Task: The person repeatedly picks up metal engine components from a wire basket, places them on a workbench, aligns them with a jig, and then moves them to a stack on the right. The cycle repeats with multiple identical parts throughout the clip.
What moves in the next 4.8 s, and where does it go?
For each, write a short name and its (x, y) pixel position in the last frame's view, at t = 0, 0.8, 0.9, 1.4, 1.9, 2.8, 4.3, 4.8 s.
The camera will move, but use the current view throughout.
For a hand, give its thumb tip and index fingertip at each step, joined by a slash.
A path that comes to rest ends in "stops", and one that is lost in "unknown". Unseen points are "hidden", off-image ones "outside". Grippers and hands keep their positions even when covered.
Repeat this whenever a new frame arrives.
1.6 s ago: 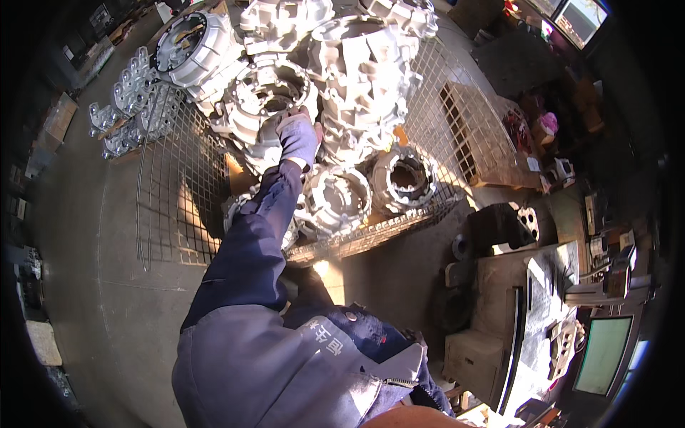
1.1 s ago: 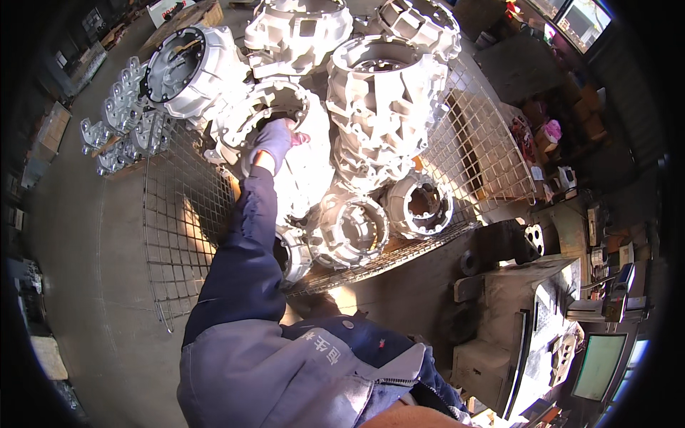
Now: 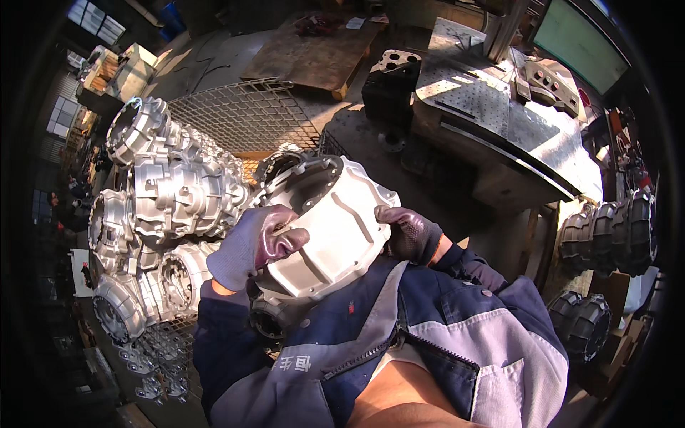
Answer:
silver cast metal bell housing: (321, 227) (470, 77) (467, 81) (461, 86) (461, 92) stops
left hand: (297, 233)/(289, 221) (458, 66)/(453, 59) (456, 70)/(449, 62) (459, 106)/(461, 93) (458, 120)/(463, 108) (463, 121)/(467, 110) (458, 127)/(467, 114) (460, 127)/(466, 115)
right hand: (377, 215)/(375, 217) (471, 134)/(479, 131) (469, 142)/(478, 142) (472, 143)/(463, 147) (471, 144)/(459, 147) (478, 144)/(465, 148) (510, 116)/(518, 106) (520, 128)/(531, 121)

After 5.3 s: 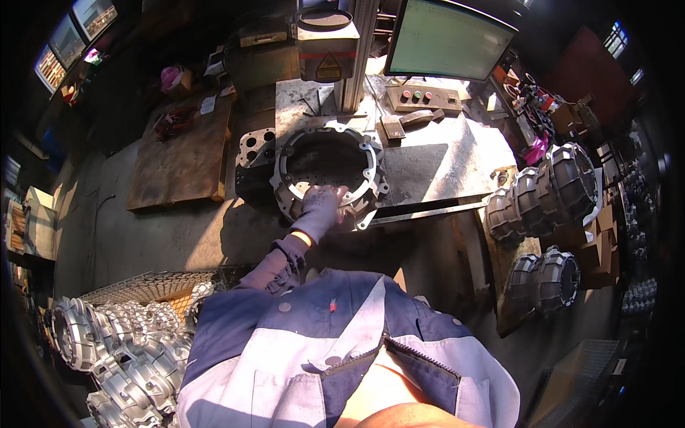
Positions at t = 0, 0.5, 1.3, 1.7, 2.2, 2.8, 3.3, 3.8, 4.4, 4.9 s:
silver cast metal bell housing: (327, 177) (330, 172) (328, 175) (330, 178) (331, 182) (332, 180) (349, 165) (517, 246) (573, 280) (572, 276)
left hand: (340, 216)/(344, 190) (335, 212)/(340, 191) (338, 216)/(340, 194) (350, 221)/(343, 195) (362, 219)/(352, 208) (362, 219)/(352, 206) (375, 199)/(364, 176) (529, 224)/(521, 220) (554, 261)/(557, 256) (559, 255)/(557, 257)
right hand: (409, 294)/(411, 302) (385, 242)/(374, 247) (355, 231)/(348, 232) (357, 238)/(352, 236) (352, 256)/(349, 253) (349, 249)/(345, 244) (352, 229)/(348, 223) (481, 306)/(473, 294) (560, 320)/(560, 317) (572, 310)/(567, 308)

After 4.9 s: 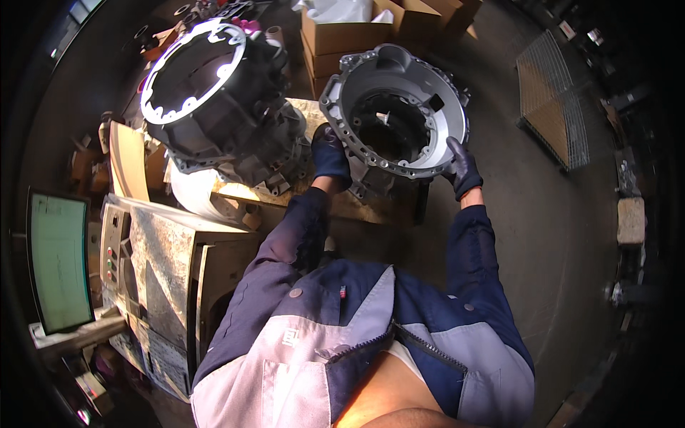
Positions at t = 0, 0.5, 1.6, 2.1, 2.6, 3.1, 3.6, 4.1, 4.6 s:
silver cast metal bell housing: hidden outside outside outside outside outside (157, 401) (163, 379) (163, 384)
left hand: (338, 130)/(344, 130) (316, 349)/(318, 349) outside outside outside outside (170, 407)/(162, 400) (184, 391)/(180, 390) (190, 392)/(183, 387)
right hand: (451, 139)/(444, 139) (360, 236)/(361, 235) (315, 353)/(316, 349) (326, 366)/(325, 362) outside (251, 425)/(238, 427) (202, 380)/(197, 378) (207, 351)/(209, 342) (211, 352)/(209, 342)

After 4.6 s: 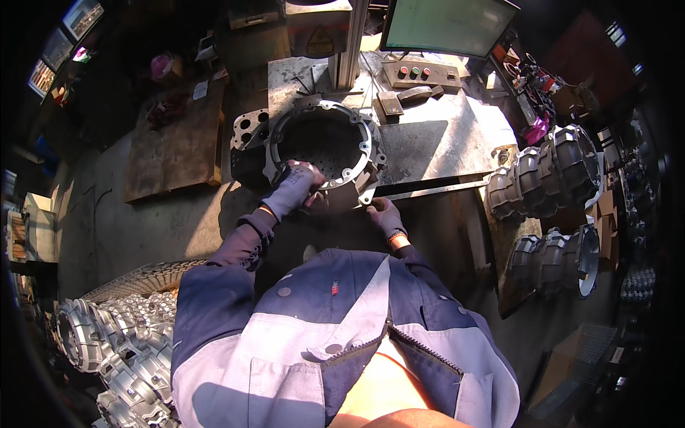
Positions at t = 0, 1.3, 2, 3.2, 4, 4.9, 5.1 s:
left hand: (313, 195)/(318, 184) (334, 194)/(333, 179) (339, 198)/(335, 181) (339, 194)/(333, 176) (334, 194)/(333, 177) (357, 193)/(346, 179) (356, 195)/(346, 182)
right hand: (367, 208)/(371, 202) (374, 216)/(378, 210) (400, 138)/(401, 121) (387, 261)/(396, 261) (354, 204)/(343, 210) (343, 228)/(342, 228) (344, 231)/(342, 230)

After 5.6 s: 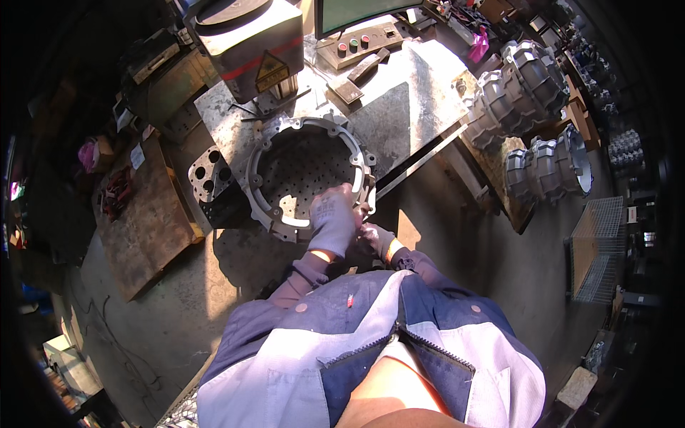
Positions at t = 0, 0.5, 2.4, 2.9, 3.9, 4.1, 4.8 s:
silver cast metal bell housing: (310, 178) (312, 179) (594, 154) (588, 156) stops
left hand: (365, 207)/(345, 199) (352, 206)/(337, 193) (592, 177)/(593, 174) (560, 177)/(564, 164) (346, 406)/(350, 404) outside outside
right hand: (360, 240)/(352, 237) (346, 239)/(342, 237) (565, 167)/(562, 163) (526, 194)/(522, 194) (412, 300)/(401, 297) (406, 304)/(395, 300) (396, 292)/(393, 290)

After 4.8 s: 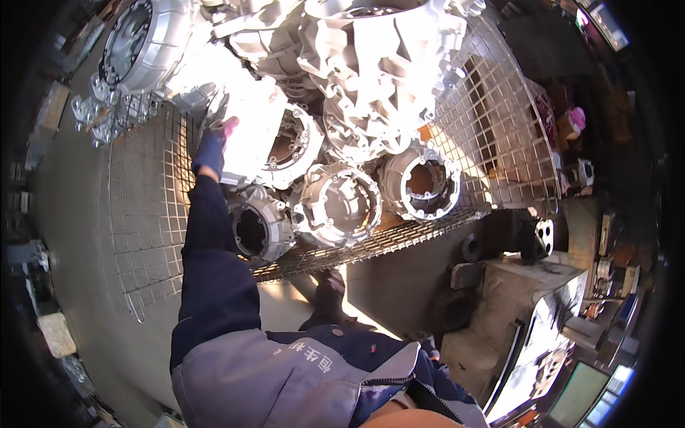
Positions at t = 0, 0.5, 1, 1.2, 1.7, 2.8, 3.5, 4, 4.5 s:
silver cast metal bell housing: (246, 128) (315, 230) (544, 328) (557, 334) (543, 326) (538, 323) (540, 325) (547, 332) (545, 329)
left hand: (236, 124)/(234, 123) (286, 189)/(284, 178) (534, 349)/(541, 334) (541, 345)/(545, 335) (529, 339)/(533, 331) (527, 336)/(533, 330) (528, 338)/(535, 331) (526, 336)/(532, 328) (524, 339)/(529, 329)
right hand: (403, 336)/(403, 333) (406, 306)/(397, 285) (506, 361)/(506, 354) (511, 355)/(516, 351) (499, 342)/(501, 339) (485, 334)/(489, 332) (489, 335)/(490, 335) (497, 361)/(497, 360) (520, 352)/(529, 354)

